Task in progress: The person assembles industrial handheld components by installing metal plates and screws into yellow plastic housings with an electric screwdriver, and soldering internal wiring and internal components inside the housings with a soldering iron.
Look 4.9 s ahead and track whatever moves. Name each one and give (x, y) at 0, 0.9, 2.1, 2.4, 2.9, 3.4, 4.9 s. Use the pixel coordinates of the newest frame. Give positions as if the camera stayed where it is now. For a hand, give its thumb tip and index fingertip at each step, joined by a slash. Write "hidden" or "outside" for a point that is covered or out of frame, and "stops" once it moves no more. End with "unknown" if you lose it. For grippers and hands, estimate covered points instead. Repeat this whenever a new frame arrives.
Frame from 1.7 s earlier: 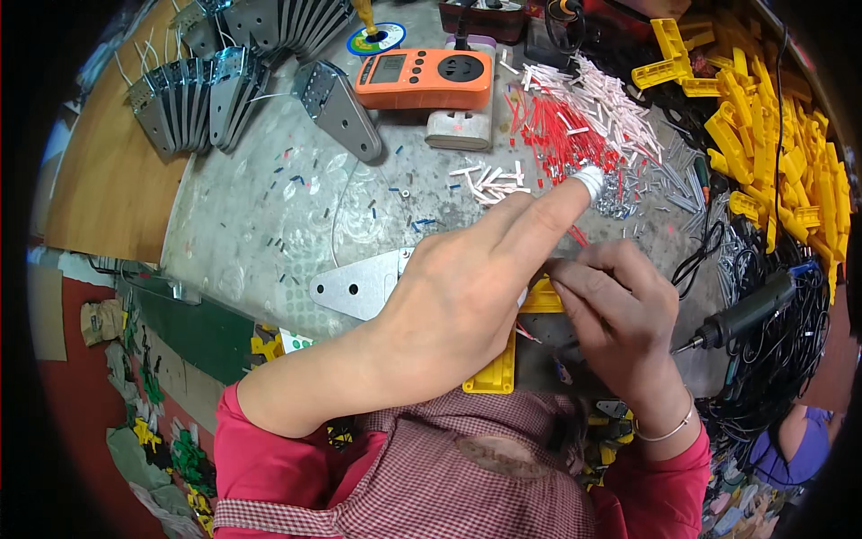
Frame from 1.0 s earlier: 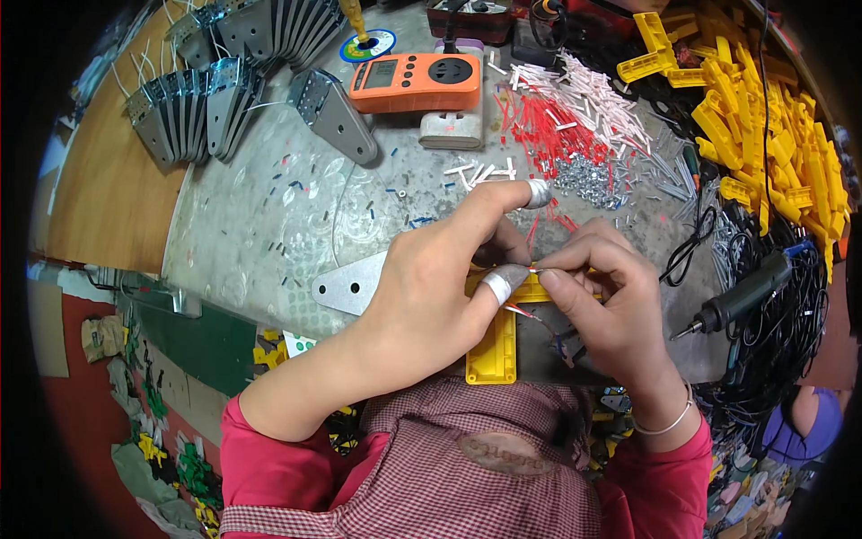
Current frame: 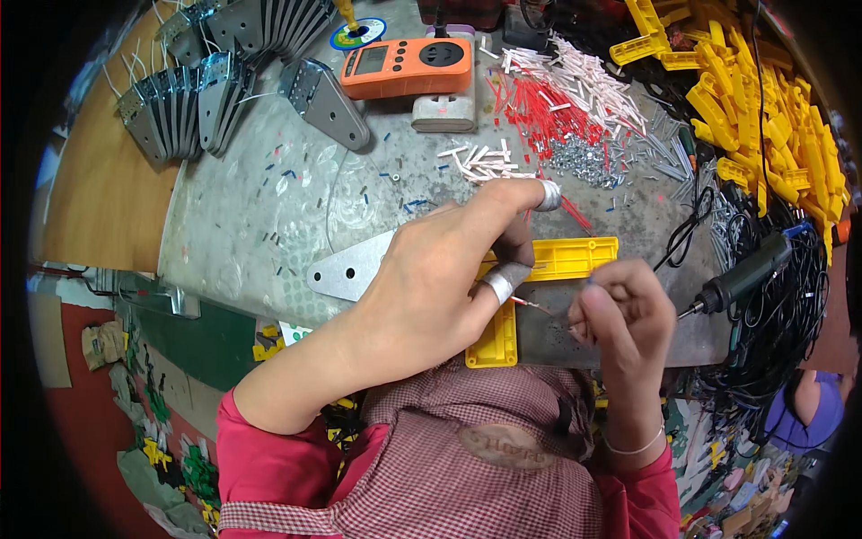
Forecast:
yellow housing base with metal plate: (498, 323) (376, 267) (496, 338) (493, 275) stops
black and orange soldering iron: outside outside outside outside outside outside (717, 227)
thin solder wire: (329, 209) (329, 209) (329, 209) (329, 209) (291, 214) (306, 230) (344, 205)
black power cord: (680, 237) (674, 235) (674, 233) (667, 235) hidden hidden (669, 267)
left hand: (508, 266)/(533, 191) (515, 286)/(583, 230) (506, 278)/(554, 215) (450, 254)/(484, 175) (270, 292)/(292, 252) (287, 336)/(289, 323) (488, 259)/(540, 223)
right hand: (577, 300)/(586, 294) (540, 280)/(538, 269) (546, 288)/(547, 278) (585, 284)/(585, 278) (579, 265)/(577, 256) (591, 271)/(593, 259) (759, 191)/(734, 184)

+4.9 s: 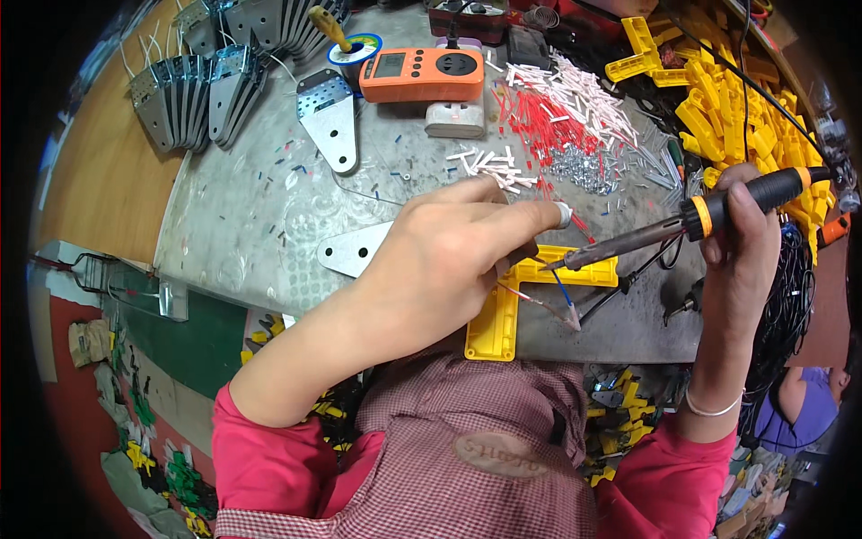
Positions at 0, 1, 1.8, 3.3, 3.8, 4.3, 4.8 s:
yellow housing base with metal plate: (509, 286) (509, 286) (509, 286) (517, 245) (515, 244) (510, 253) (504, 249)
black and orange soldering iron: (703, 216) (721, 217) (696, 246) (738, 219) (588, 1) (572, 23) (553, 26)
thin solder wire: (361, 195) (338, 199) (359, 197) (283, 216) stops
black power cord: (660, 256) (660, 256) (660, 256) (660, 256) (660, 256) (660, 256) (662, 229)
left hand: (497, 250)/(547, 215) (454, 258)/(456, 209) (498, 268)/(500, 223) (508, 310)/(536, 279) (529, 309)/(547, 288) (506, 313)/(522, 292) (493, 301)/(511, 276)
right hand: (739, 184)/(717, 181) (752, 190)/(735, 193) (737, 211)/(719, 205) (770, 193)/(754, 188) (578, 3)/outside (573, 50)/(579, 15) (547, 333)/(554, 317)

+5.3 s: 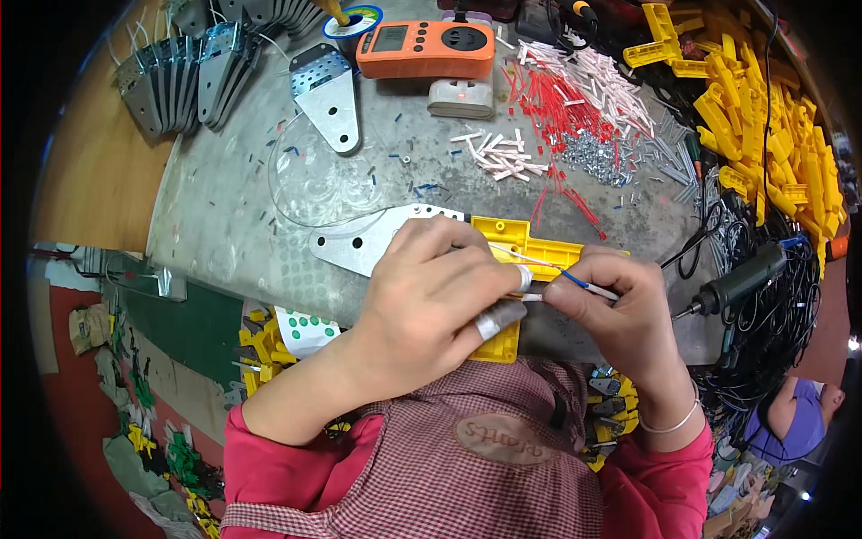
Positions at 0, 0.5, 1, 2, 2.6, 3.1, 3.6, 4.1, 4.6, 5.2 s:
yellow housing base with metal plate: (501, 243) (522, 235) (523, 269) (525, 265) (510, 264) (516, 263) (509, 161) (509, 161) (495, 270) (492, 270)
small green-handled tool: (692, 148) (692, 148) (692, 148) (694, 147) (751, 112) (703, 282) (685, 195) (666, 142) (651, 110) (651, 110)
left hand: (499, 307)/(511, 277) (519, 287)/(529, 265) (509, 288)/(528, 250) (492, 292)/(497, 277) (480, 283)/(478, 279) (492, 288)/(497, 266) (581, 286)/(590, 238) (591, 362)/(591, 324) (504, 362)/(538, 310) (495, 346)/(507, 313)
right hand: (545, 296)/(558, 293) (560, 284)/(563, 252) (554, 287)/(563, 282) (697, 156)/(705, 129) (734, 117)/(727, 114) (766, 171)/(672, 294) (608, 195)/(576, 245) (606, 69)/(602, 61) (596, 275)/(587, 254) (598, 317)/(575, 284)

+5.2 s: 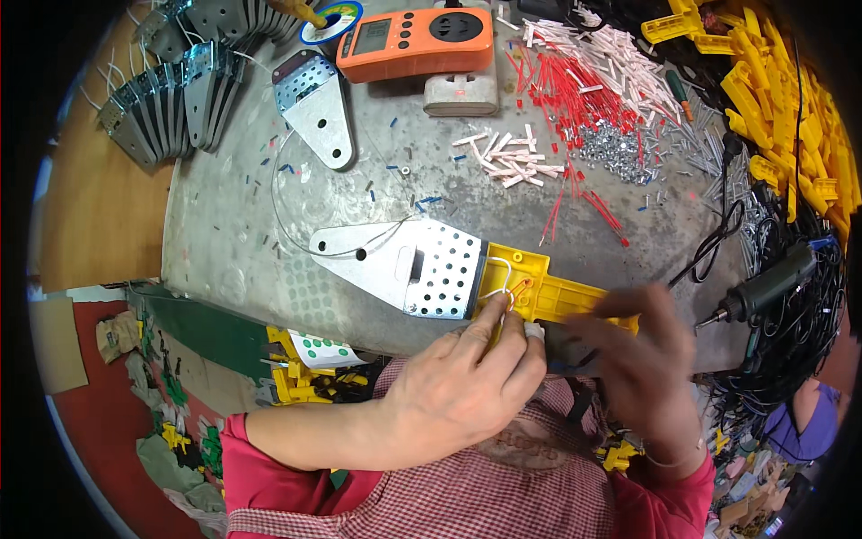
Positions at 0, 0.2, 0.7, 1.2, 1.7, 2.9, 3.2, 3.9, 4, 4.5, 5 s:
yellow housing base with metal plate: (509, 283) (508, 282) (491, 276) (474, 278) (470, 281) (380, 236) (414, 247) (489, 273) (486, 289) (496, 271) (508, 277)
black power cord: (703, 256) (706, 254) (725, 289) (744, 291) (705, 305) stops
yellow housing cover: hidden hidden hidden hidden hidden hidden hidden hidden hidden (797, 297) (682, 357)
yellow housing half: hidden hidden hidden hidden (774, 81) (706, 85) stops
left hand: (510, 367)/(523, 334) (508, 355)/(524, 335) (512, 347)/(556, 318) (496, 355)/(552, 312) (489, 356)/(547, 311) (489, 362)/(550, 316) (482, 367)/(537, 318) (498, 366)/(554, 317) (495, 367)/(551, 321) (513, 348)/(562, 302) (523, 349)/(552, 309)
right hand: (619, 337)/(596, 306) (676, 335)/(671, 310) (645, 333)/(648, 314) (654, 329)/(652, 312) (755, 115)/(769, 101) (750, 59)/(755, 39) (763, 40)/(771, 42) unknown

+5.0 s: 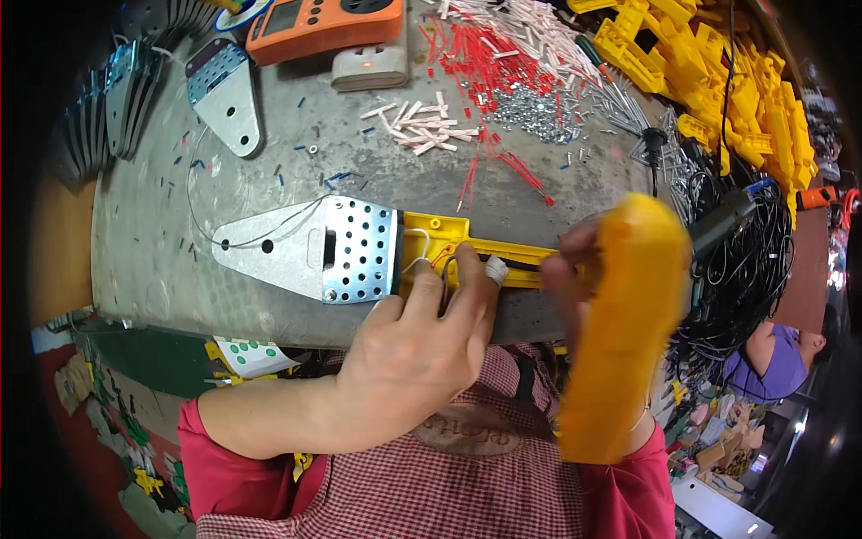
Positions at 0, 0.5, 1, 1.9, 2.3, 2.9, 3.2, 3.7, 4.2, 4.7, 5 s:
yellow housing base with metal plate: (428, 247) (391, 277) (390, 280) (358, 269) (377, 271) (394, 273) (395, 274) (403, 271) (377, 271) (367, 277) (376, 277)
yellow housing cover: (626, 303) (460, 275) (455, 285) (439, 276) (458, 275) (466, 274) (464, 270) (453, 275) (449, 270) (437, 276) (443, 272)
left hand: (454, 319)/(478, 272) (375, 328)/(365, 236) (410, 346)/(382, 247) (437, 366)/(448, 337) (461, 365)/(468, 336) (467, 365)/(491, 343) (464, 363)/(493, 339) (473, 365)/(508, 335) (462, 366)/(482, 338) (452, 373)/(466, 353) (454, 371)/(471, 351)
right hand: (549, 262)/(568, 242) (503, 285)/(495, 233) (500, 292)/(493, 241) (593, 187)/(589, 177) (594, 167)/(594, 150) (586, 170)/(587, 158) (559, 157)/(560, 151) (486, 238)/(465, 229) (592, 257)/(574, 238) (618, 193)/(604, 172) (590, 149)/(593, 135)

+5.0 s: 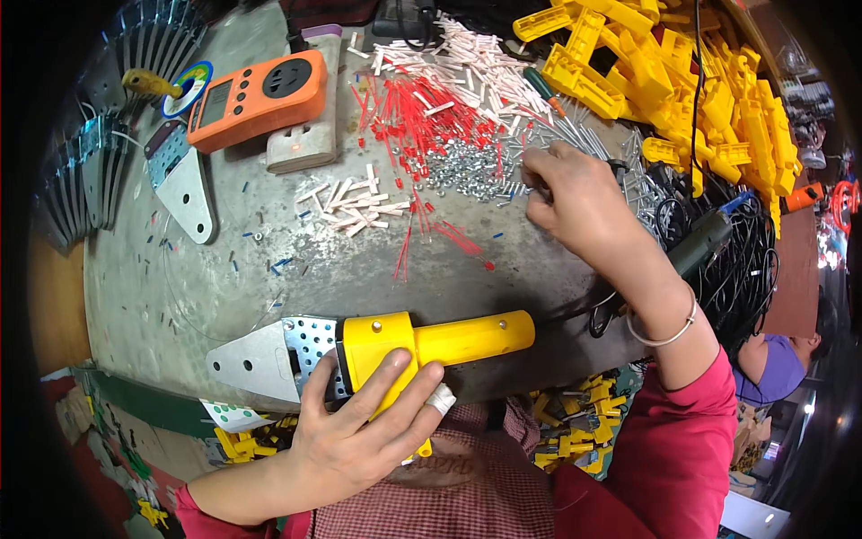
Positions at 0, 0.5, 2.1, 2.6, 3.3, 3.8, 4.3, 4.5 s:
yellow housing base with metal plate: (329, 348) (331, 344) (341, 327) (340, 331) (322, 341) (326, 336) (318, 337) (303, 345)
yellow housing cover: (391, 340) (392, 335) (400, 329) (398, 325) (384, 334) (393, 325) (405, 326) (412, 430)
bunch of long screws: hidden hidden hidden hidden hidden hidden (552, 260) (431, 356)
left hand: (407, 429)/(420, 412) (413, 426)/(422, 407) (395, 449)/(422, 394) (410, 439)/(429, 385) (405, 456)/(426, 392) (433, 386)/(450, 344) (422, 371)/(437, 340) (429, 364)/(436, 322)
right hand: (539, 196)/(541, 180) (534, 200)/(542, 184) (412, 476)/(409, 461) (519, 187)/(514, 171) (523, 358)/(515, 349) (588, 187)/(588, 174) (573, 271)/(587, 251) (465, 367)/(482, 359)

